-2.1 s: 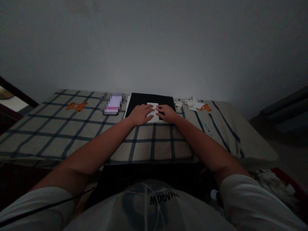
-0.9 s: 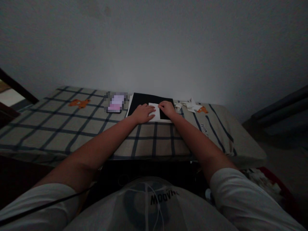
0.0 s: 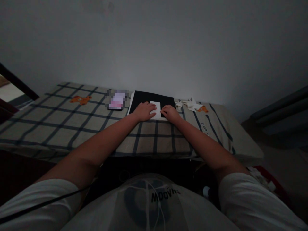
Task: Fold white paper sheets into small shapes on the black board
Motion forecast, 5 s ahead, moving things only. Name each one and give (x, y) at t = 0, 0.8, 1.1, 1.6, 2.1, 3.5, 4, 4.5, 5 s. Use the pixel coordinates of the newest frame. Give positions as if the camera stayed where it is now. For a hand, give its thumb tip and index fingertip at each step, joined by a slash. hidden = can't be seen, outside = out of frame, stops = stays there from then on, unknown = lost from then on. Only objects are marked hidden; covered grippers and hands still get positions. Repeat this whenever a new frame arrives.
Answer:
left hand: (156, 114)/(157, 109) (156, 114)/(157, 109) (156, 114)/(157, 109) (156, 114)/(157, 109) (156, 114)/(157, 109) (156, 114)/(156, 109) (156, 114)/(157, 110) (155, 114)/(156, 103) (154, 114)/(155, 101)
right hand: (161, 112)/(160, 113) (161, 117)/(160, 119) (161, 111)/(160, 113) (160, 103)/(160, 105) unknown

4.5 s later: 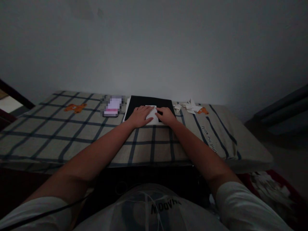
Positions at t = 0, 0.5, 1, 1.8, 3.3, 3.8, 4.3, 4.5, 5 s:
white paper sheet: (152, 115) (154, 115) (152, 109) (152, 110) (152, 122) (152, 116) (153, 110) (152, 108) (151, 104)
left hand: (153, 119)/(154, 108) (152, 119)/(152, 105) (147, 108)/(146, 102) (153, 112)/(152, 111) (152, 110)/(151, 110) (151, 108)/(150, 107) (152, 110)/(150, 111) stops

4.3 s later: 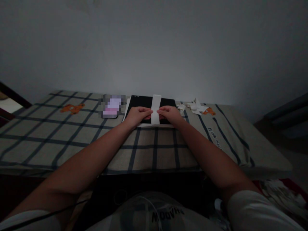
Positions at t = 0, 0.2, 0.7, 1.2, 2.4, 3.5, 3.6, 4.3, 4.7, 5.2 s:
white paper sheet: (155, 110) (154, 108) (153, 104) (155, 100) (158, 102) (157, 112) (158, 113) (157, 117) (158, 119) (157, 123)

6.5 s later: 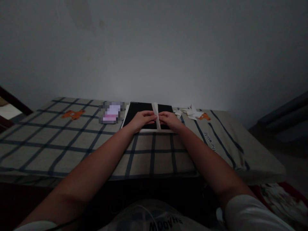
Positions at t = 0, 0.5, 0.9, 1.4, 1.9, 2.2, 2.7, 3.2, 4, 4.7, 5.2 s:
white paper sheet: (156, 116) (156, 115) (155, 113) (156, 111) (156, 108) (157, 107) (156, 115) (158, 119) (155, 116) (157, 118) (156, 115)
left hand: (157, 117)/(157, 114) (156, 115)/(154, 112) (156, 116)/(153, 113) (153, 111)/(149, 111) (153, 110)/(152, 112) (153, 113)/(151, 109) (154, 112)/(153, 110) (155, 118)/(153, 120) (152, 113)/(151, 115) stops
right hand: (156, 117)/(156, 117) (155, 117)/(154, 117) (156, 118)/(156, 116) (160, 111)/(162, 112) (160, 111)/(162, 111) (161, 110)/(164, 111) (160, 113)/(161, 112) (160, 114)/(160, 114) (160, 111)/(160, 114) (161, 110)/(162, 113) (159, 112)/(161, 114)

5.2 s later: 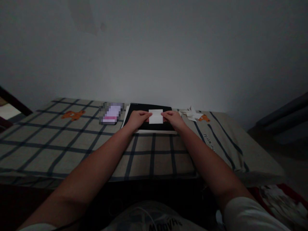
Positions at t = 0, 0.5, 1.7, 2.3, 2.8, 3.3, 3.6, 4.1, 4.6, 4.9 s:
white paper sheet: (156, 116) (156, 115) (153, 111) (154, 121) (156, 124) (156, 128) (155, 127) (158, 123) (154, 123) (153, 126)
left hand: (153, 114)/(151, 115) (153, 113)/(151, 115) (151, 113)/(148, 114) (152, 116)/(151, 116) (155, 119)/(154, 119) (155, 121)/(154, 121) (154, 120)/(153, 120) (152, 115)/(152, 114) (153, 116)/(153, 118) (156, 119)/(155, 121)
right hand: (159, 113)/(161, 115) (160, 114)/(162, 116) (161, 116)/(160, 114) (160, 116)/(160, 115) (158, 118)/(158, 118) (156, 121)/(156, 122) (157, 121)/(156, 121) (161, 117)/(160, 118) (159, 117)/(158, 118) (157, 120)/(157, 120)

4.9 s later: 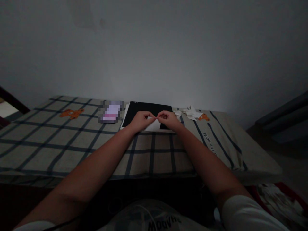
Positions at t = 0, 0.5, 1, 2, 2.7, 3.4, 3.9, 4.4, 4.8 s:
white paper sheet: (153, 125) (151, 121) (154, 119) (154, 116) (156, 111) (153, 110) (152, 109) (157, 112) (155, 111)
left hand: (156, 118)/(155, 120) (152, 114)/(151, 116) (151, 113)/(152, 114) (150, 110)/(151, 111) (151, 112)/(152, 109) (143, 106)/(145, 104) (146, 111)/(142, 101) (149, 114)/(151, 103) (150, 112)/(148, 108)
right hand: (157, 119)/(157, 119) (161, 117)/(161, 117) (159, 115)/(158, 116) (161, 113)/(160, 115) (164, 111)/(163, 112) (163, 114)/(162, 115) (163, 115)/(165, 115) (163, 113)/(161, 113) (160, 113)/(159, 112)

